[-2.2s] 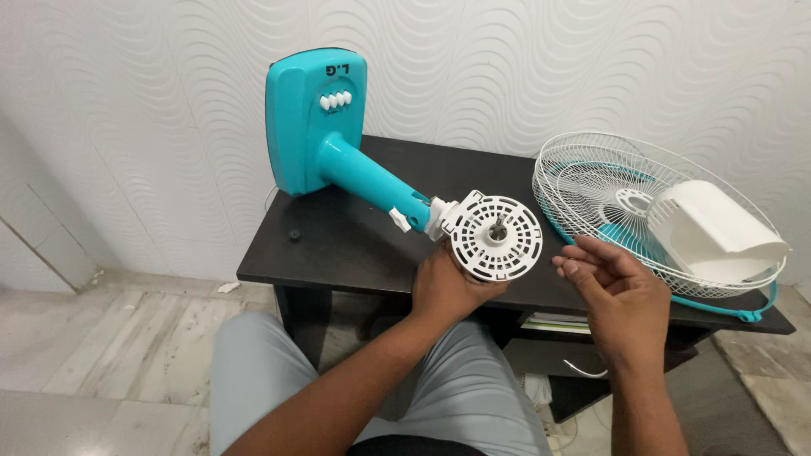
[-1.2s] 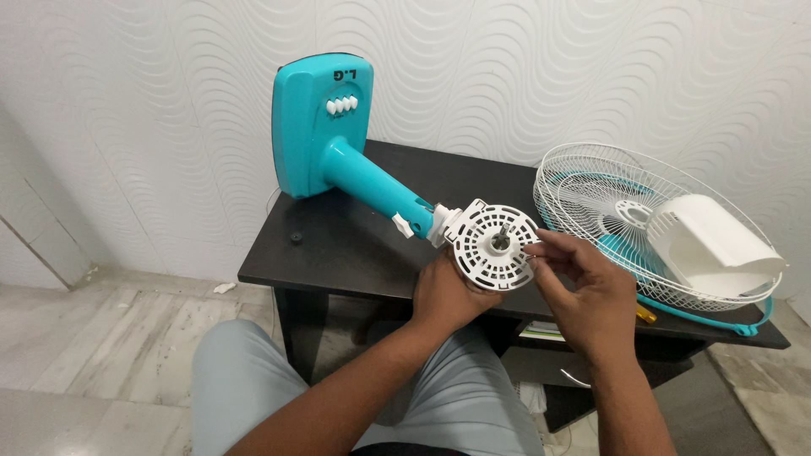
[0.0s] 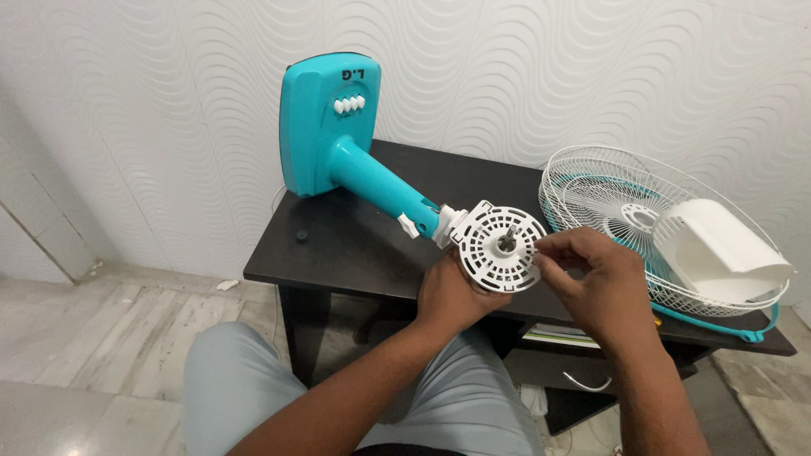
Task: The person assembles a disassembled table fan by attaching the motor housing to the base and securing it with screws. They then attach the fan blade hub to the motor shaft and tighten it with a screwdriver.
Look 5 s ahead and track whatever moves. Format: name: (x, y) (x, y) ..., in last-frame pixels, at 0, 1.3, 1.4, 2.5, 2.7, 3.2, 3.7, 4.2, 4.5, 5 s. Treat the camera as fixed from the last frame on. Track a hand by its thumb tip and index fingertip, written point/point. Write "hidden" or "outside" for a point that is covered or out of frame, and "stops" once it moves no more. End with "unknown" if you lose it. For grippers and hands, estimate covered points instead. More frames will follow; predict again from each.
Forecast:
small metal screw: (535, 250) (537, 245) (537, 245) (523, 258) stops
right hand: (539, 260)/(540, 244) (542, 254)/(542, 238) (543, 251)/(543, 239) (528, 266)/(532, 256) (524, 270)/(527, 258) (523, 266)/(528, 256) (522, 267)/(530, 261) (524, 270)/(526, 258) (522, 269)/(533, 264) (521, 268)/(530, 256)

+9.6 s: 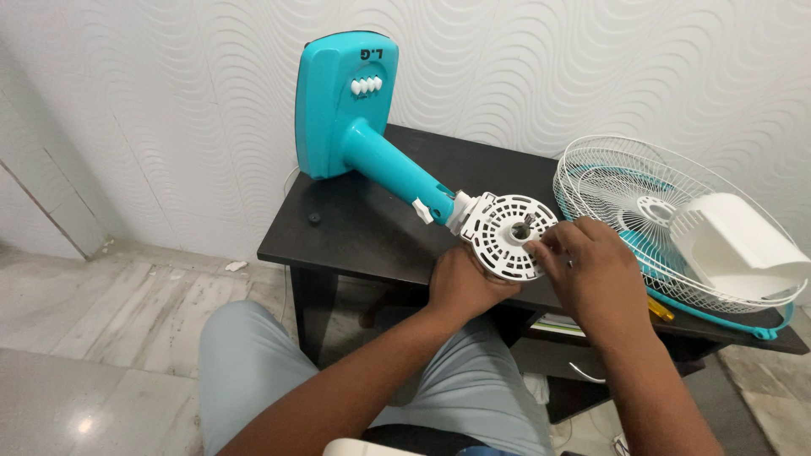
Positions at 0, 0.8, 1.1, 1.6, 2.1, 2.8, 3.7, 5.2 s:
right hand: (531, 249)/(552, 249) (546, 263)/(545, 249) (548, 260)/(554, 251) (547, 259)/(547, 247) (541, 262)/(543, 248) (538, 258)/(542, 250) (535, 253)/(548, 249) (544, 265)/(541, 250)

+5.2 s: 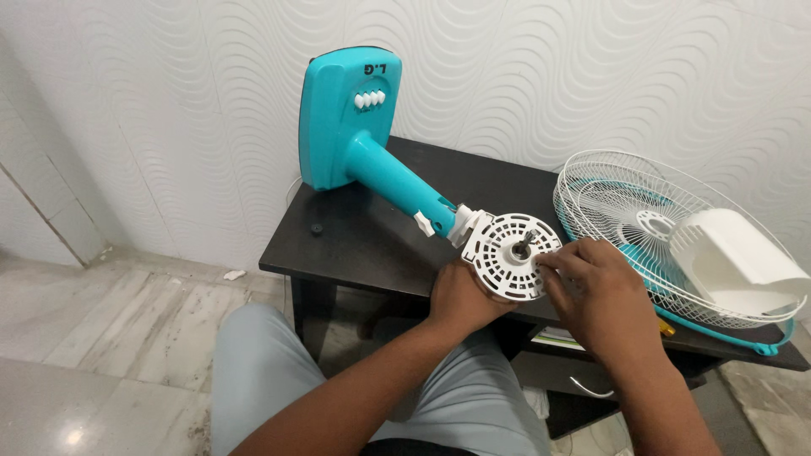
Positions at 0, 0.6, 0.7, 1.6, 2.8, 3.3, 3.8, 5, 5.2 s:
right hand: (545, 277)/(542, 262) (538, 270)/(549, 264) (535, 269)/(550, 264) (534, 267)/(549, 263) (535, 274)/(548, 262) (536, 275)/(546, 263) (533, 271)/(543, 263) (532, 275)/(565, 250) (541, 268)/(550, 243)

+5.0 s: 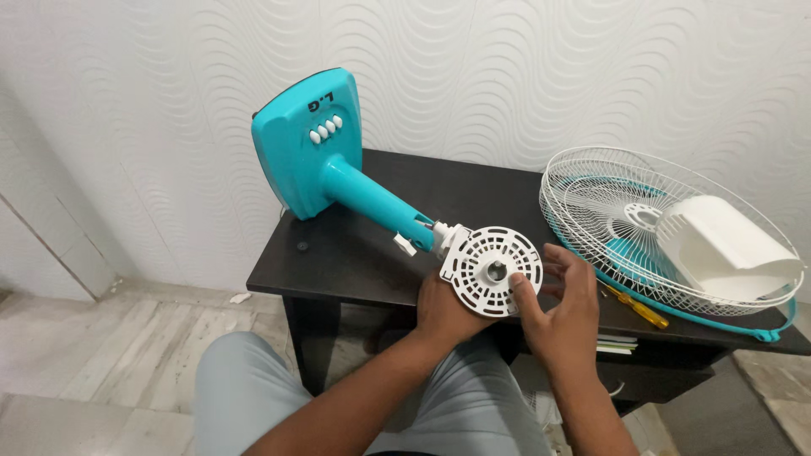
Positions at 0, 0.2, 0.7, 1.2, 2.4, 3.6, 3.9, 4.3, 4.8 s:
teal table fan body with white motor housing: (371, 201) (373, 201) (385, 195) (386, 194) (389, 203) (383, 199) (372, 208) (363, 213) (364, 216)
left hand: (514, 300)/(490, 265) (514, 304)/(493, 258) (494, 318)/(454, 270) (203, 404)/(193, 413) (215, 397)/(184, 397) (445, 291)/(463, 212) (455, 292)/(448, 231) (441, 280)/(450, 247) (441, 283)/(447, 254)
right hand: (514, 274)/(546, 247) (524, 266)/(534, 241) (533, 248)/(513, 250) (535, 241)/(515, 242) (539, 251)/(519, 248) (528, 258)/(525, 243) (523, 267)/(523, 245) (522, 272)/(542, 242) (526, 286)/(532, 275)

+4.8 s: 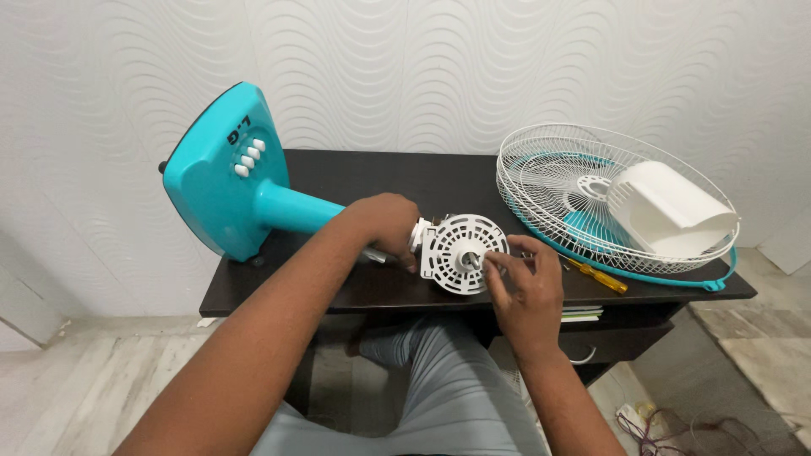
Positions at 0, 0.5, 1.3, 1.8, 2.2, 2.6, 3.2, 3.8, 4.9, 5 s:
yellow-handled screwdriver: (596, 275) (596, 275) (596, 275) (596, 272) (604, 282) (605, 280) (583, 270) (607, 294) (508, 303) (507, 302)
left hand: (406, 274)/(409, 244) (409, 273)/(403, 244) (411, 277)/(401, 245) (415, 276)/(396, 241) (415, 273)/(395, 246) (415, 273)/(394, 248) (415, 273)/(392, 247) (415, 274)/(395, 251) (409, 275)/(387, 252) (408, 276)/(388, 253)
right hand: (486, 266)/(491, 254) (510, 266)/(519, 262) (603, 288)/(609, 270) (602, 287)/(612, 271) (611, 288)/(626, 282) (613, 285)/(619, 274) (583, 272)/(593, 270) (602, 290)/(614, 288) (507, 302)/(510, 281) (505, 300)/(509, 280)

